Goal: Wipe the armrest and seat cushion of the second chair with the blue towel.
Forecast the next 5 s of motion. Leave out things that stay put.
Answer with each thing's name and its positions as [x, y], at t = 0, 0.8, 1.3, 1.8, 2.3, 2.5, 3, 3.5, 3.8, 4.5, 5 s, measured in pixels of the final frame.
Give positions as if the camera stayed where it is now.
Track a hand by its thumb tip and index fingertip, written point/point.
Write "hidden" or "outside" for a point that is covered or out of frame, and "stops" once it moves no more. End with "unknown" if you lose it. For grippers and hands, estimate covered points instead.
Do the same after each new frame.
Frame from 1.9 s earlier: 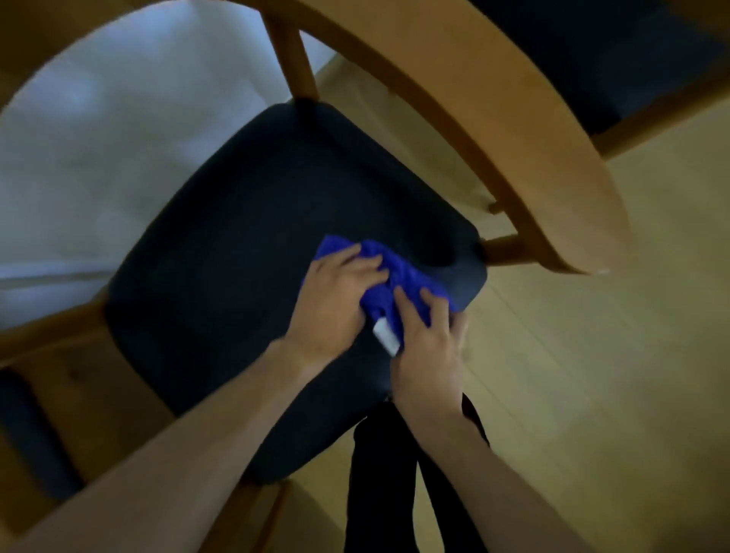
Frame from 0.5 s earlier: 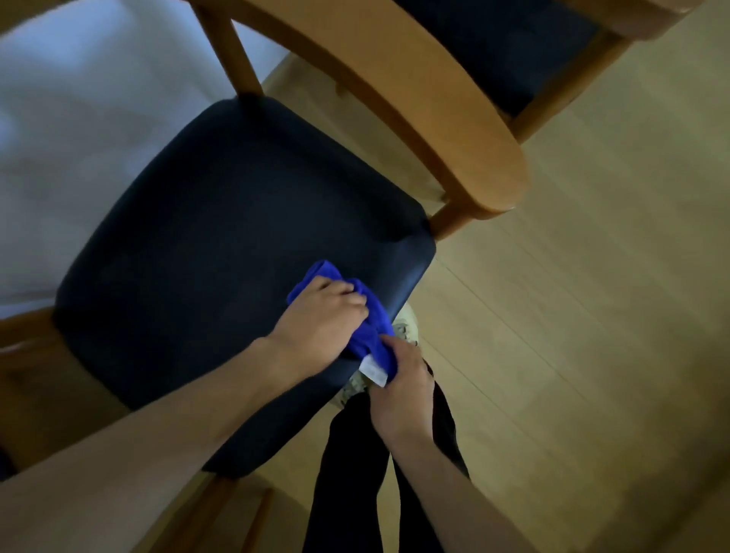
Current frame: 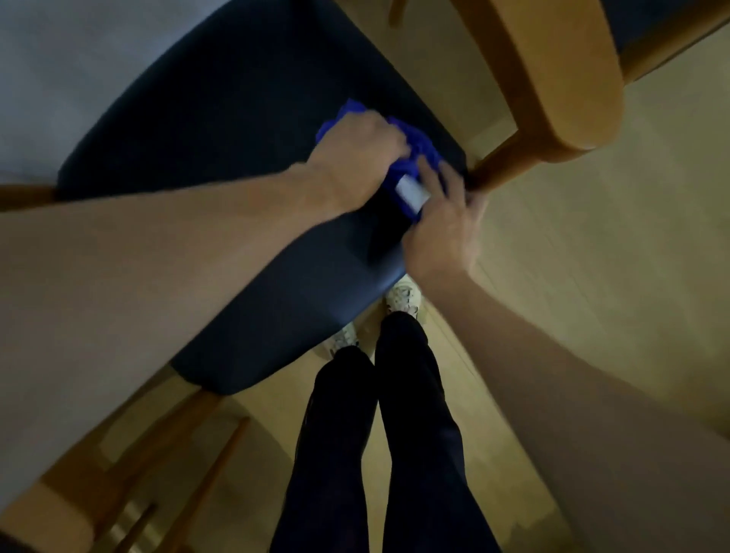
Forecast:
blue towel: [390, 148] [297, 108] [247, 333] [210, 200] [168, 331] [58, 248] [224, 330] [86, 160] [177, 259] [175, 310] [198, 349]
left hand: [389, 156]/[389, 164] [276, 120]/[298, 104] [219, 353]/[234, 333] [194, 199]/[210, 188] [152, 355]/[152, 340] [48, 273]/[41, 250] [221, 361]/[224, 347] [67, 184]/[89, 175] [193, 293]/[183, 253] [193, 343]/[174, 308] [233, 394]/[191, 363]
right hand: [426, 225]/[427, 156] [359, 133]/[340, 80] [271, 329]/[246, 318] [276, 217]/[248, 177] [185, 299]/[163, 305] [117, 214]/[69, 204] [223, 317]/[220, 316] [129, 144]/[108, 140] [189, 222]/[182, 239] [187, 277]/[179, 289] [191, 319]/[186, 336]

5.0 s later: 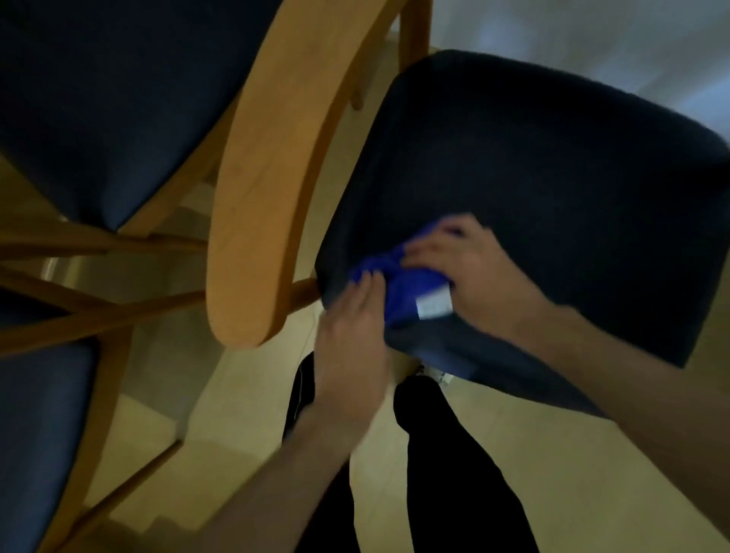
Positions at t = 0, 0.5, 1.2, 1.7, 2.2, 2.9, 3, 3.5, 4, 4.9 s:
blue towel: [401, 279] [409, 328] [341, 315] [372, 346] [469, 366] [640, 391] [635, 371] [649, 390] [720, 337] [724, 365]
left hand: [375, 331]/[380, 278] [403, 387]/[399, 345] [339, 377]/[339, 349] [366, 409]/[367, 375] [472, 444]/[479, 427] [622, 373]/[636, 359] [632, 380]/[626, 367] [584, 388]/[623, 345] [682, 343]/[718, 329] [722, 371]/[720, 367]
right hand: [440, 267]/[403, 260] [460, 333]/[422, 316] [363, 328]/[338, 322] [405, 360]/[370, 358] [504, 385]/[481, 380] [629, 438]/[679, 379] [610, 427]/[661, 377] [642, 441]/[684, 407] outside [728, 391]/outside

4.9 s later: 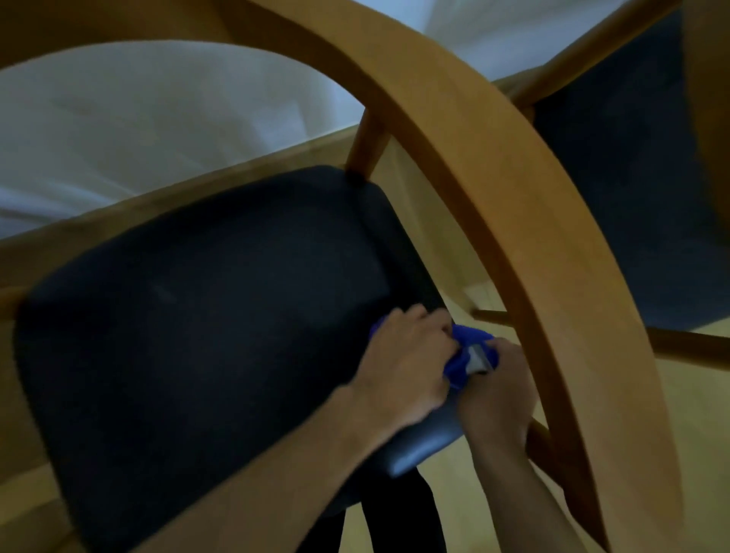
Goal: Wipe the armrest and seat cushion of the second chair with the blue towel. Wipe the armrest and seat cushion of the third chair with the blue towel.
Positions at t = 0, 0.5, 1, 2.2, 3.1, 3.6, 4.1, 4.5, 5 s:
blue towel: [456, 348] [362, 200] [311, 168] [47, 373] outside outside hidden hidden outside
left hand: [452, 363]/[455, 352] [330, 207]/[351, 197] [278, 170]/[285, 125] [22, 400]/[41, 384] outside outside outside unknown
right hand: [481, 361]/[469, 359] [386, 198]/[374, 193] [340, 200]/[324, 151] [129, 372]/[97, 360] outside outside unknown

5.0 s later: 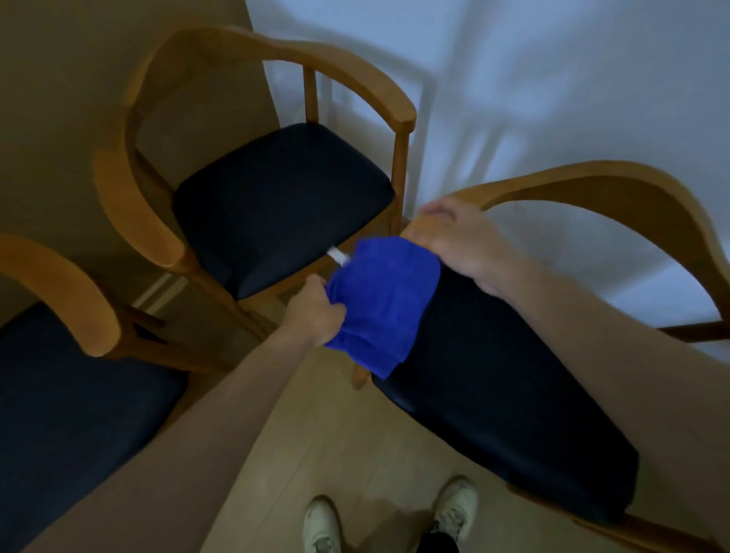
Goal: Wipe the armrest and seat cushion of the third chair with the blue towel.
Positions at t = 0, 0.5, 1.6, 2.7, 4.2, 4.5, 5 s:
blue towel: [380, 302] [393, 298] [485, 306] [485, 297] [155, 253] [141, 229] [149, 228]
left hand: [344, 299]/[331, 287] [419, 329]/[363, 282] [505, 334]/[457, 288] [513, 327]/[461, 293] [109, 231]/[105, 235] [70, 213]/[76, 217] [52, 206]/[38, 196]
right hand: [405, 230]/[414, 206] [425, 303]/[389, 248] [499, 297]/[474, 253] [494, 294]/[511, 288] [179, 218]/[168, 207] [190, 219]/[226, 212] [151, 183]/[163, 160]

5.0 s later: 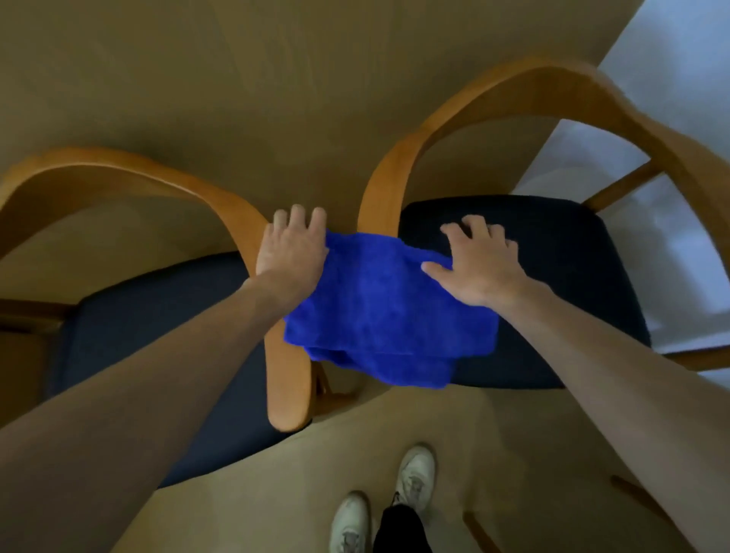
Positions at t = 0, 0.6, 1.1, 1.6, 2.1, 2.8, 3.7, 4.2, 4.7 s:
blue towel: [388, 306] [394, 287] [379, 287] [394, 191] [385, 212] [380, 317] [394, 185] [466, 123] [590, 101]
left hand: [322, 239]/[317, 219] [425, 315]/[355, 281] [423, 328]/[360, 298] [414, 222]/[370, 195] [412, 239]/[361, 208] [425, 355]/[359, 327] [413, 210]/[375, 178] [462, 137]/[445, 108] [581, 99]/[603, 65]
right hand: [421, 260]/[442, 228] [404, 273]/[413, 260] [366, 270]/[378, 267] [382, 164]/[391, 178] [373, 188]/[390, 203] [371, 312]/[384, 304] [400, 143]/[408, 97] [539, 57]/[548, 33] [630, 96]/[643, 47]

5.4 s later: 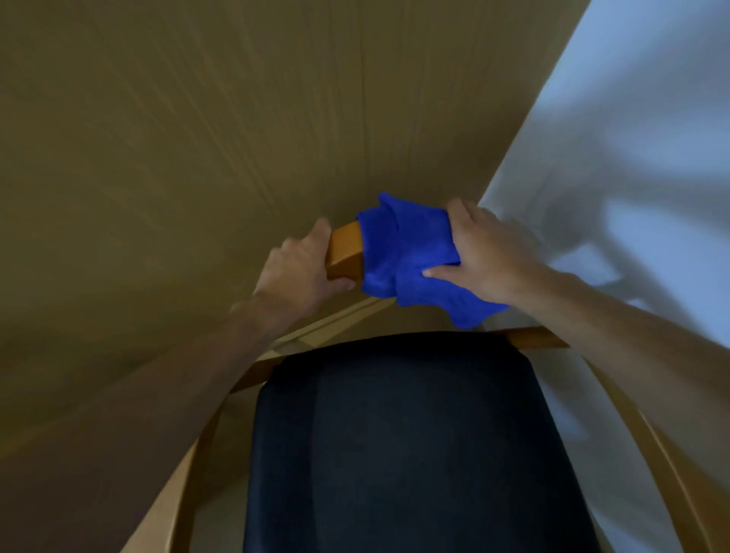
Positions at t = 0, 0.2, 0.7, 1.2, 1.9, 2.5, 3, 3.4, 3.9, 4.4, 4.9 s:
blue towel: [424, 257] [399, 257] [400, 256] [465, 270] [571, 337] [681, 477] outside outside outside outside [645, 457]
left hand: [355, 282]/[332, 240] [353, 273]/[334, 218] [350, 277]/[332, 249] [395, 283]/[406, 182] [523, 317]/[543, 276] [631, 421]/[693, 394] outside outside outside [680, 547]/outside [510, 398]/[558, 336]
right hand: [423, 270]/[445, 222] [391, 266]/[389, 213] [366, 280]/[382, 224] [428, 275]/[469, 240] [556, 320]/[582, 296] [631, 446]/[718, 425] outside outside outside outside [592, 407]/[679, 379]

